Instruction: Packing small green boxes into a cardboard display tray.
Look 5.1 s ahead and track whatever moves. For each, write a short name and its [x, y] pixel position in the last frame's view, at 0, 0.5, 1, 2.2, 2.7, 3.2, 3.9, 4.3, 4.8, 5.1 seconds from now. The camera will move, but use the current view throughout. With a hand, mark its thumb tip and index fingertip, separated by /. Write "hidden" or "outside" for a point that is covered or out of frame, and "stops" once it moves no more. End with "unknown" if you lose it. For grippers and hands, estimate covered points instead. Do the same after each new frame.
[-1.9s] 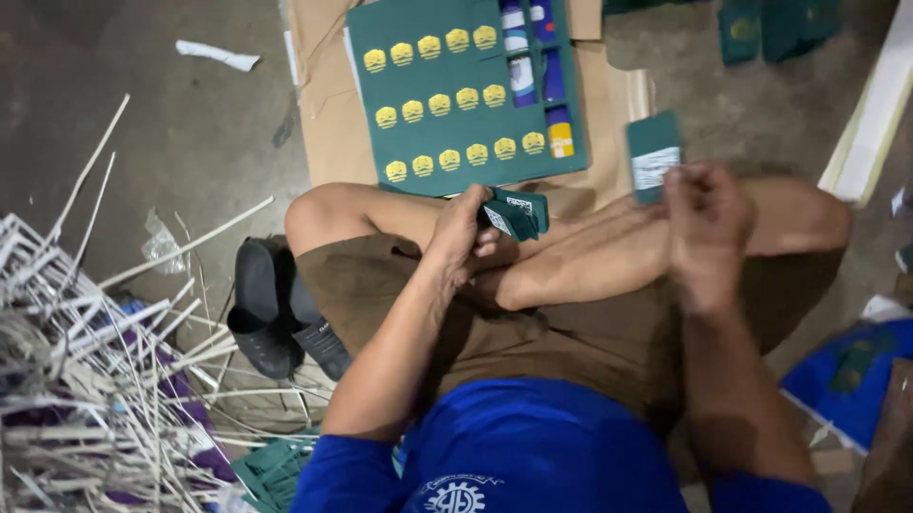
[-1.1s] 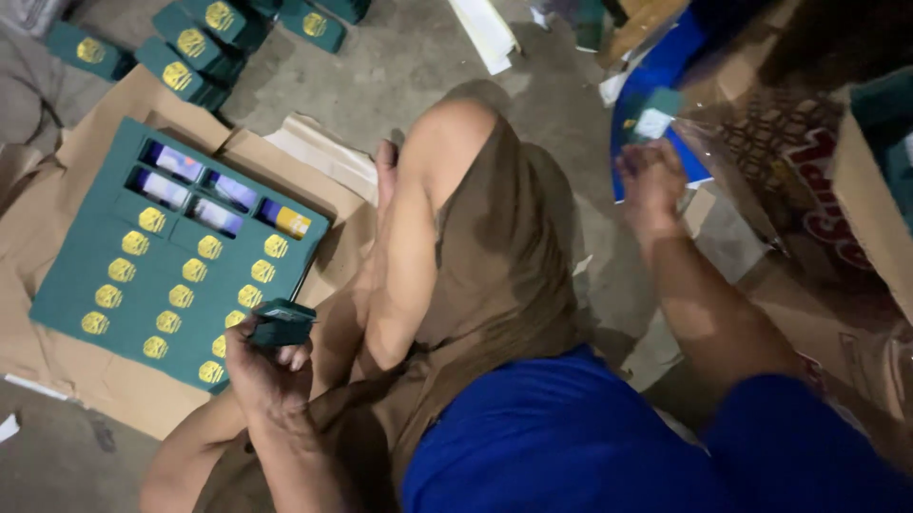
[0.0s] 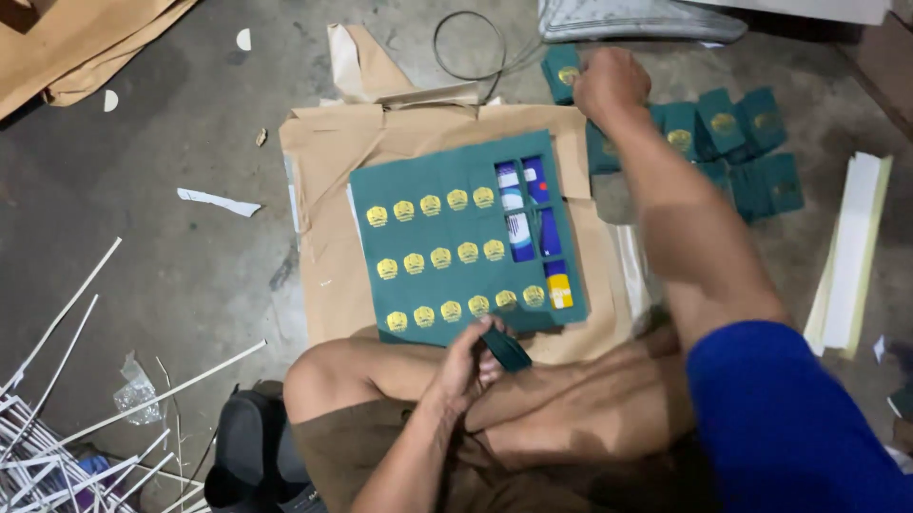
stack of green cards: [505, 349] [505, 356] [482, 316] [516, 360] [525, 360] [507, 353] [516, 368] [522, 370] [515, 377] [515, 378]
green card with yellow emblem: [565, 71] [569, 72] hidden [535, 342] hidden hidden hidden hidden hidden hidden
left hand: [486, 320]/[497, 333] [486, 322]/[494, 336] [460, 299]/[468, 308] [476, 330]/[501, 329] [497, 323]/[511, 335] [487, 325]/[480, 308] [483, 322]/[502, 327] [490, 333]/[523, 371] [498, 341]/[529, 363] [497, 341]/[532, 364]
right hand: [571, 79]/[584, 74] [565, 88]/[592, 80] [620, 89]/[624, 82] [577, 337]/[556, 353] [537, 385]/[540, 342] [527, 378]/[534, 347] [541, 396]/[535, 364] [563, 360]/[549, 346] [576, 351]/[558, 350] [579, 352]/[556, 350]

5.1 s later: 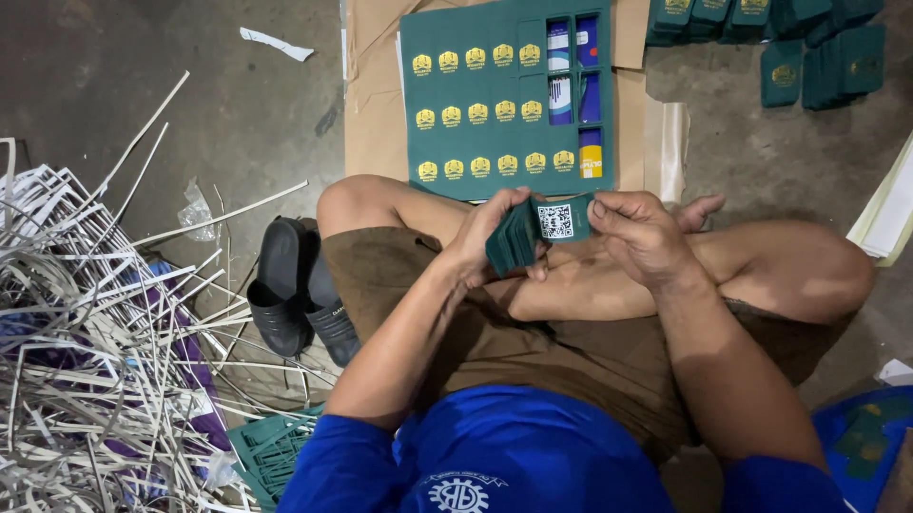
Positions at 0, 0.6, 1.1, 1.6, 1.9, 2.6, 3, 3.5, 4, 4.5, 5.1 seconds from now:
stack of green cards: [532, 229] [537, 204] [544, 202] [503, 201] [499, 198] [554, 155] [786, 55] [789, 45] [792, 59] [775, 80] hidden
left hand: [521, 188]/[551, 219] [530, 185]/[537, 177] [567, 255]/[534, 146] [561, 267]/[543, 148] [556, 248]/[558, 170] [577, 238]/[534, 137] [525, 227]/[496, 171] [527, 222]/[497, 172] [526, 223]/[492, 174] [519, 221]/[484, 175] [521, 199]/[504, 191]
right hand: [599, 210]/[577, 208] [545, 232]/[547, 214] [552, 234]/[559, 220] [545, 237]/[545, 219] [545, 235]/[550, 216] [580, 203]/[594, 189] [783, 102]/[818, 90] [774, 104]/[807, 83] [773, 112]/[805, 79] [765, 116]/[798, 85] [754, 103]/[799, 78]

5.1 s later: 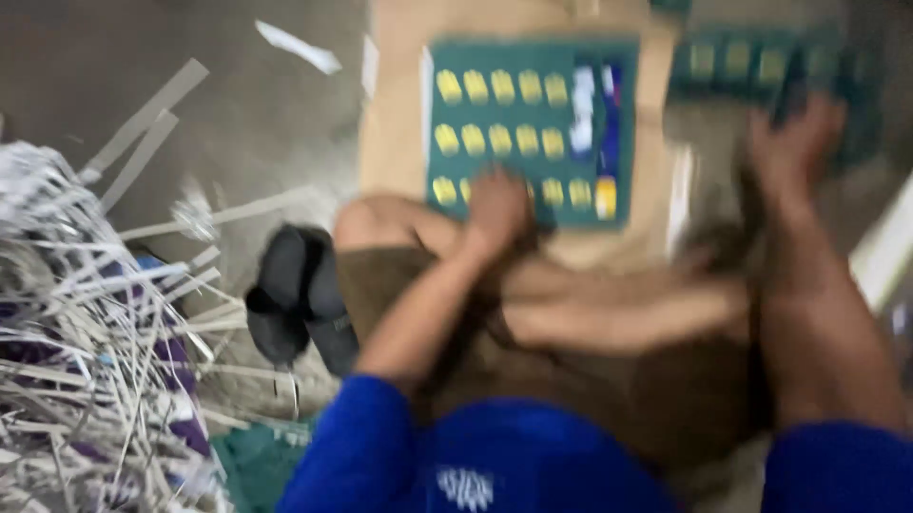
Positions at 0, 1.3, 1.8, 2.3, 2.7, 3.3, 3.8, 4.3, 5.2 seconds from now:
stack of green die-cut sheets: [531, 131] [509, 138] [517, 136] [518, 136] [506, 108] [522, 114] [530, 111] stops
left hand: [524, 201]/[507, 192] [530, 149]/[522, 153] [535, 151]/[526, 156] [534, 148]/[525, 155] [526, 123]/[522, 128] [560, 160]/[555, 157] [557, 158]/[553, 151] [594, 164]/[562, 175] [578, 163]/[570, 164]
right hand: [751, 118]/[794, 97] [561, 167]/[569, 165] [572, 156]/[567, 166] [573, 158]/[566, 150] [575, 135]/[587, 159] [581, 146]/[578, 155] [585, 144]/[582, 150] [586, 147]/[589, 160] [588, 147]/[575, 153]

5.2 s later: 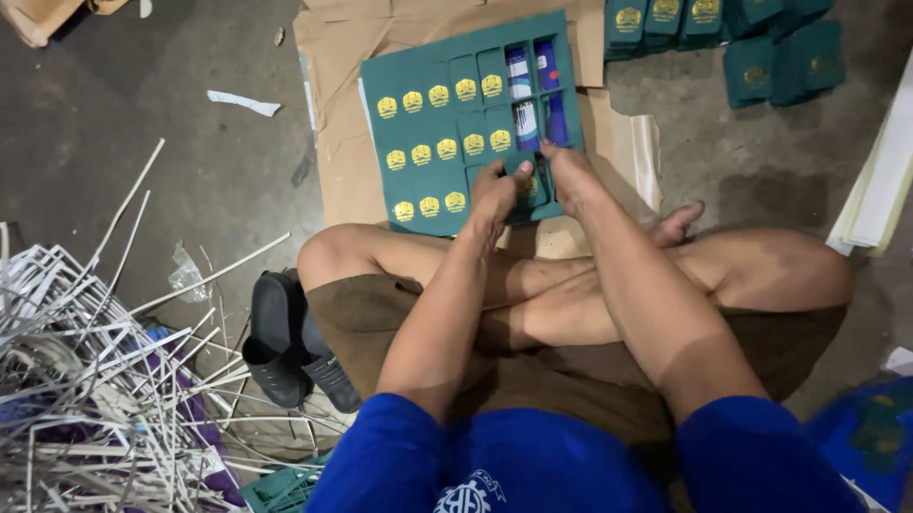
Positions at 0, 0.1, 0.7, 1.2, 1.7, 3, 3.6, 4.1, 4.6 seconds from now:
stack of green die-cut sheets: [474, 127] [475, 125] [469, 123] [468, 131] [453, 137] stops
stack of green cards: [524, 181] [523, 180] [521, 173] [515, 173] [438, 180] [480, 268] [466, 286] [431, 266] [457, 260]
left hand: [531, 162]/[526, 164] [529, 160]/[520, 161] [521, 144]/[502, 147] [522, 149]/[505, 150] [449, 157]/[433, 158] [478, 212]/[511, 220] [484, 229]/[528, 246] [460, 200]/[473, 184] [440, 208]/[450, 199]
right hand: [542, 144]/[532, 152] [537, 151]/[530, 160] [555, 171]/[545, 159] [543, 203]/[549, 171] [538, 207]/[556, 161] [528, 243]/[525, 230] [550, 242]/[533, 236] [492, 276]/[500, 239] [504, 259]/[511, 237]

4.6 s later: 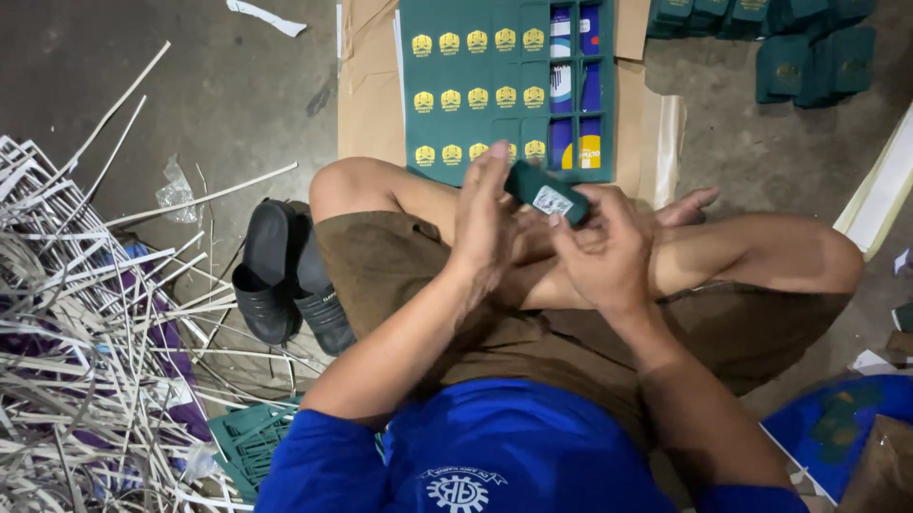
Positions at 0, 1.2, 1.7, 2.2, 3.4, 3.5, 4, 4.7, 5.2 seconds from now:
stack of green cards: [546, 194] [547, 238] [548, 238] [548, 237] [558, 230] [560, 230] [561, 228] [558, 221] [563, 216]
left hand: [505, 154]/[511, 151] [536, 193]/[553, 217] [544, 196]/[565, 214] [546, 196]/[565, 216] [543, 190]/[563, 207] [540, 188]/[563, 205] [540, 188]/[562, 207] [542, 187]/[571, 205] [541, 187]/[553, 214]
right hand: [560, 218]/[571, 196] [610, 223]/[596, 210] [617, 223]/[600, 211] [617, 229]/[598, 209] [614, 215]/[606, 201] [612, 216]/[620, 194] [587, 254]/[595, 208] [609, 218]/[606, 197] [605, 207]/[607, 192]

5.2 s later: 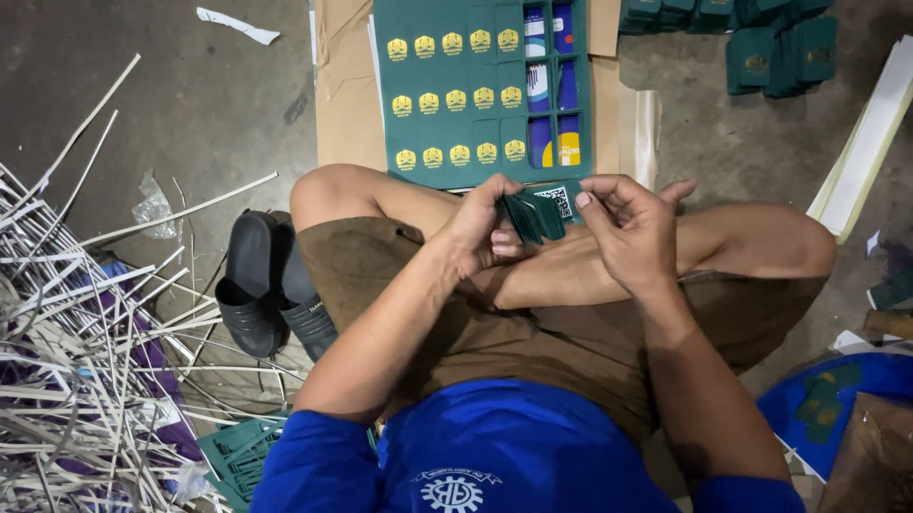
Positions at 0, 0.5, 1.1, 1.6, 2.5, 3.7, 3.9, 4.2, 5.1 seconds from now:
stack of green cards: [539, 211] [548, 214] [538, 213] [527, 223] [521, 223] [515, 229] [513, 221] [495, 183] [506, 190]
green card with QR code: hidden [562, 188] [576, 180] [619, 187] hidden hidden hidden hidden hidden
left hand: [517, 184]/[529, 210] [519, 183]/[527, 200] [514, 185]/[522, 207] [510, 199]/[516, 216] [522, 195]/[538, 208] [504, 199]/[514, 214] [504, 193]/[514, 206] [479, 171]/[483, 188] [484, 163]/[484, 144]
right hand: [581, 201]/[581, 186] [589, 193]/[592, 184] [608, 190]/[605, 184] [644, 206]/[660, 179] [848, 369]/[847, 365] outside outside [614, 19]/[622, 10] [562, 182]/[529, 182]

